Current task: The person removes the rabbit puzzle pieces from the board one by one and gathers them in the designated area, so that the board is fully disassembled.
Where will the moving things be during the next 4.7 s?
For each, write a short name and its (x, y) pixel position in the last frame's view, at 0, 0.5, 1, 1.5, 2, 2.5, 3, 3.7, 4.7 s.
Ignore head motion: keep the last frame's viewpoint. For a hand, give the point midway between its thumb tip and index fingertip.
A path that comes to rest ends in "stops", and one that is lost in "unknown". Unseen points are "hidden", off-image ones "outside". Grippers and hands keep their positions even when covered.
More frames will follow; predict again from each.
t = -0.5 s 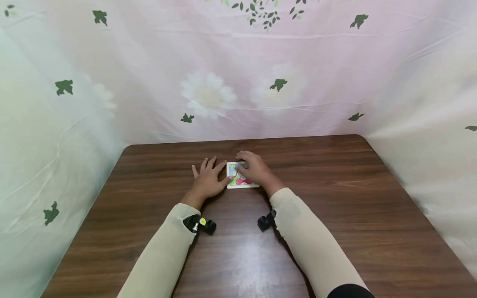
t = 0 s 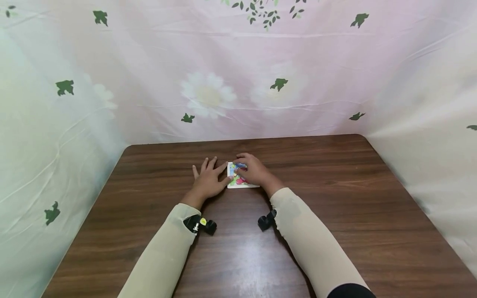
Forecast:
light blue and green corner puzzle piece: (233, 166) (233, 167) (233, 166) (233, 166) (233, 166) (235, 164) (248, 162) (259, 163) (264, 166)
right hand: (236, 167) (237, 168) (237, 167) (237, 167) (237, 166) (239, 164) (252, 161) (265, 162) (269, 165)

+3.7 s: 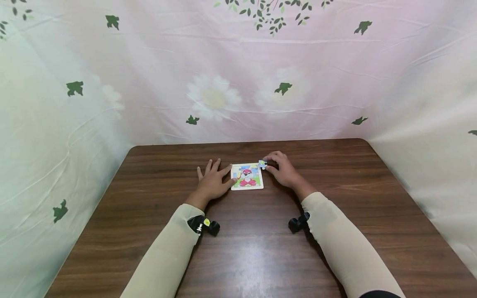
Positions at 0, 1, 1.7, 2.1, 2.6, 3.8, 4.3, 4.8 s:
right hand: (269, 164) (272, 167) (270, 167) (268, 165) (261, 163) (241, 172) stops

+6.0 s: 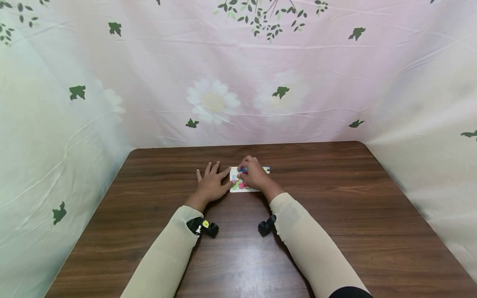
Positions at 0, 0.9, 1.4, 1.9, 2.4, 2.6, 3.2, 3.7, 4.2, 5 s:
blue and pink edge puzzle piece: (244, 170) (244, 170) (243, 170) (244, 169) (250, 170) (254, 170) (266, 169) (274, 169) stops
right hand: (240, 175) (242, 174) (243, 173) (246, 171) (254, 170) (259, 170) (273, 169) (282, 170) stops

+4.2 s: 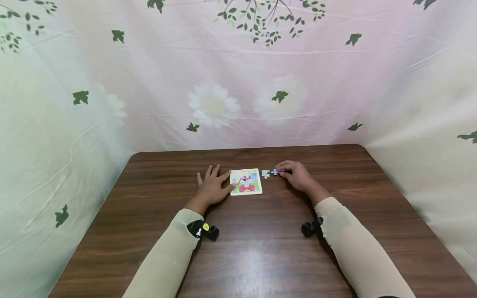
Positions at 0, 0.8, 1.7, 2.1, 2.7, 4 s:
right hand: (282, 173) (283, 173) (283, 172) (283, 172) (280, 170) (251, 177)

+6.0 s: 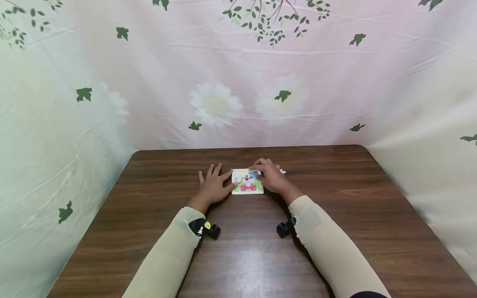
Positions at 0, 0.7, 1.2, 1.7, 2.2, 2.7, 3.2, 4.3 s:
blue and yellow corner puzzle piece: (254, 174) (257, 172) (264, 170) (274, 169) (283, 169) (290, 171) stops
right hand: (255, 174) (260, 170) (268, 168) (279, 167) (289, 168) (296, 170) stops

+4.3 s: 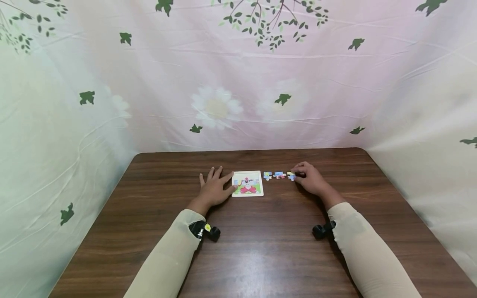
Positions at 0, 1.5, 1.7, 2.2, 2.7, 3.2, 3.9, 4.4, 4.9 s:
right hand: (297, 175) (278, 170) (272, 170) (257, 174) (247, 178) (243, 185) stops

